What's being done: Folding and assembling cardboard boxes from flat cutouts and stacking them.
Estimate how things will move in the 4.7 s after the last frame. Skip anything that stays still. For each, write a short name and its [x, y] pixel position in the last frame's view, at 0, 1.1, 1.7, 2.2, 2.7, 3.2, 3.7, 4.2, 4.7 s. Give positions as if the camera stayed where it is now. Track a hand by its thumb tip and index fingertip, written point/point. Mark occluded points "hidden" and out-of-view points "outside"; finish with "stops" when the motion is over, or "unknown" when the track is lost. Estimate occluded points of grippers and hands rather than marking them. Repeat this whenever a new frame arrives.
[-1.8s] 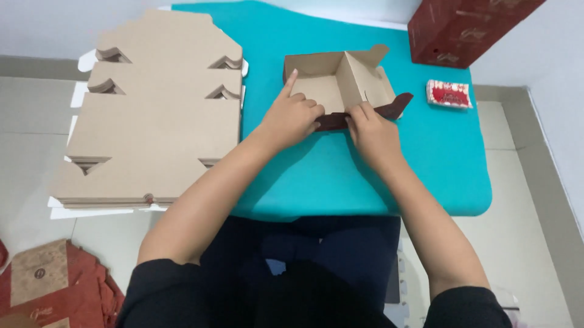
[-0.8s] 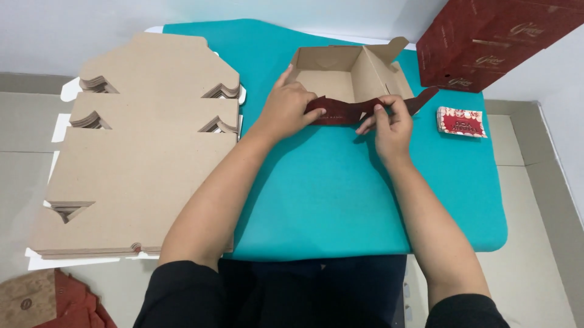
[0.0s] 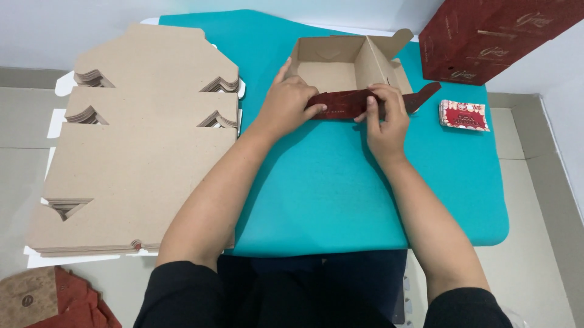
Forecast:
red and brown cardboard box: [352, 77] [353, 80] [354, 79] [355, 83] [343, 105] [343, 96] [350, 92] [349, 96] [350, 97]
left hand: [326, 108]/[313, 103] [328, 106]/[322, 97] [334, 113]/[333, 100] [316, 76]/[322, 67] [303, 67]/[311, 71] [301, 65]/[303, 49] [322, 84]/[311, 49] [320, 86]/[313, 55] [316, 85]/[312, 56]
right hand: [373, 97]/[369, 98] [352, 105]/[348, 100] [353, 107]/[348, 101] [357, 111]/[357, 117] [385, 99]/[369, 108] [400, 92]/[390, 70] [393, 96]/[394, 70] [396, 97]/[393, 79] [400, 100]/[395, 75]

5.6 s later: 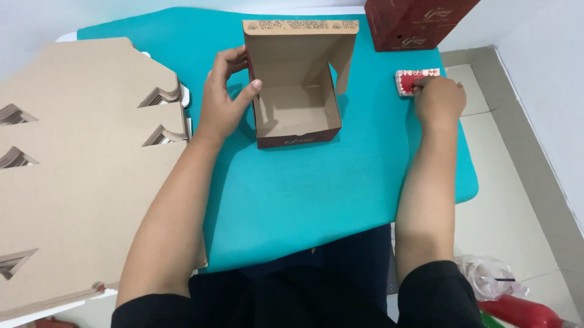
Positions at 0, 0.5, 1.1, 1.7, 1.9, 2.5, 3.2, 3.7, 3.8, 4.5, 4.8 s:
red thank-you card: [416, 82] [416, 82] [420, 79] [286, 111] [287, 111] stops
right hand: [421, 87]/[414, 87] [415, 94]/[404, 90] [409, 94]/[404, 92] [304, 105]/[294, 96] [310, 104]/[302, 107] [382, 48]/[376, 55] [347, 70]/[350, 77] [349, 66]/[352, 75] [348, 65]/[352, 77] [352, 69]/[356, 79] [353, 70]/[355, 80]

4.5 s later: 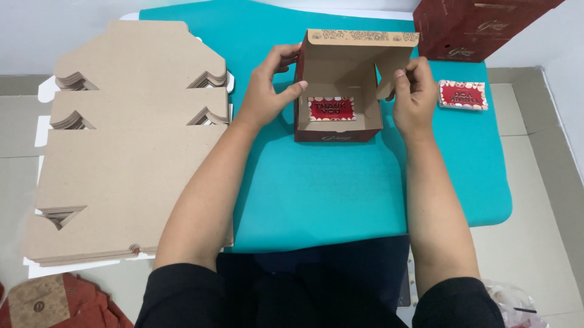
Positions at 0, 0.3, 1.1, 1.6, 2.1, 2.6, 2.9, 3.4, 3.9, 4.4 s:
red and brown cardboard box: [343, 87] [344, 87] [342, 81] [338, 79] [338, 79] [338, 79] [338, 70] outside outside outside
left hand: [305, 81]/[301, 48] [305, 81]/[301, 48] [298, 78]/[302, 46] [318, 95]/[312, 65] [313, 88]/[311, 72] [314, 90]/[304, 45] [313, 79]/[293, 79] [428, 23]/outside outside outside
right hand: [400, 71]/[402, 82] [401, 72]/[401, 82] [384, 84]/[387, 48] [367, 99]/[362, 77] [370, 100]/[362, 76] [368, 92]/[379, 54] [357, 104]/[378, 81] [470, 29]/[487, 3] outside outside

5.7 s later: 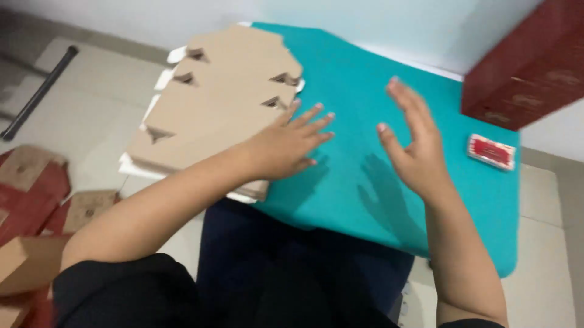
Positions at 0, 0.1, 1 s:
flat cardboard box cutout: [224, 105] [224, 105] [165, 157]
left hand: [312, 164]/[329, 136] [251, 153]/[257, 125] [141, 212]/[140, 191]
right hand: [381, 127]/[387, 87] [319, 167]/[313, 135] [239, 210]/[234, 203]

